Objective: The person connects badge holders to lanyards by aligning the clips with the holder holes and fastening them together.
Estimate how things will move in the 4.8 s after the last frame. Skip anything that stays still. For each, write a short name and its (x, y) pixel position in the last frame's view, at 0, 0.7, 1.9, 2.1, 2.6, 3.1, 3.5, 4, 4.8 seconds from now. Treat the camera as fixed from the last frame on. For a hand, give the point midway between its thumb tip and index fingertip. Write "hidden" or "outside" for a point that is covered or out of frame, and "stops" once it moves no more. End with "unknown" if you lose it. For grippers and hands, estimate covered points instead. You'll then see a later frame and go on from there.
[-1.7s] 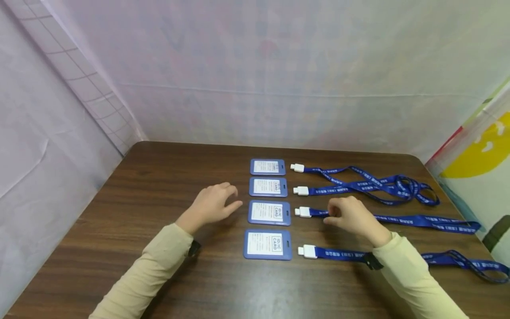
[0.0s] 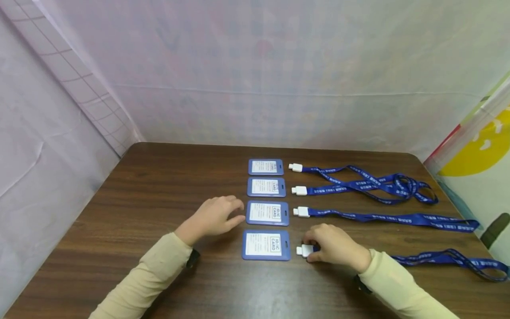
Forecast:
left hand: (242, 214) (255, 241) (253, 250) stops
right hand: (304, 251) (303, 248) (299, 246) stops

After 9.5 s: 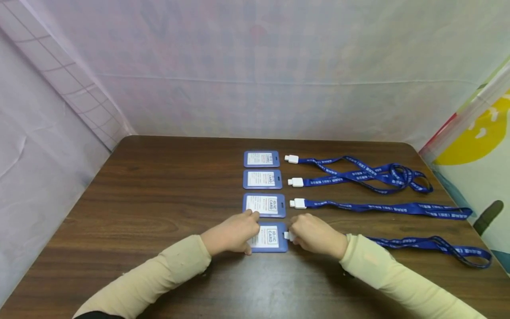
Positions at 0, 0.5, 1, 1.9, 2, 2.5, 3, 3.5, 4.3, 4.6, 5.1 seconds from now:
left hand: (248, 246) (248, 246) (246, 244) (248, 241) (249, 241) (249, 241) (250, 240) (254, 216) (250, 202) stops
right hand: (294, 238) (294, 238) (292, 237) (288, 237) (287, 236) (293, 233) (295, 234) (297, 221) (302, 199) (303, 197) (298, 200)

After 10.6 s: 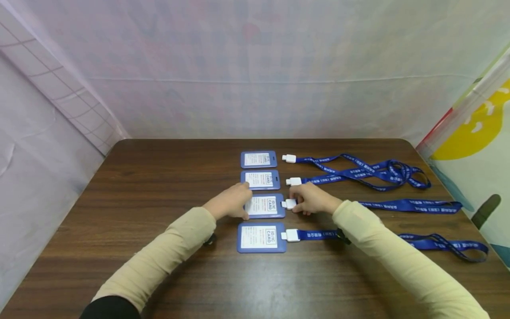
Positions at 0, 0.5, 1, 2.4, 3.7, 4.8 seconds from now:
left hand: (245, 211) (245, 212) (245, 212) (245, 213) (249, 209) (245, 178)
right hand: (290, 207) (290, 207) (290, 207) (289, 208) (293, 206) (299, 185)

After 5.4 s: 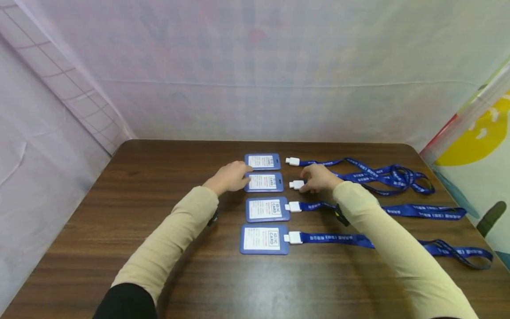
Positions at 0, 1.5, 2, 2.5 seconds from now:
left hand: (250, 174) (253, 180) (248, 187) (248, 187)

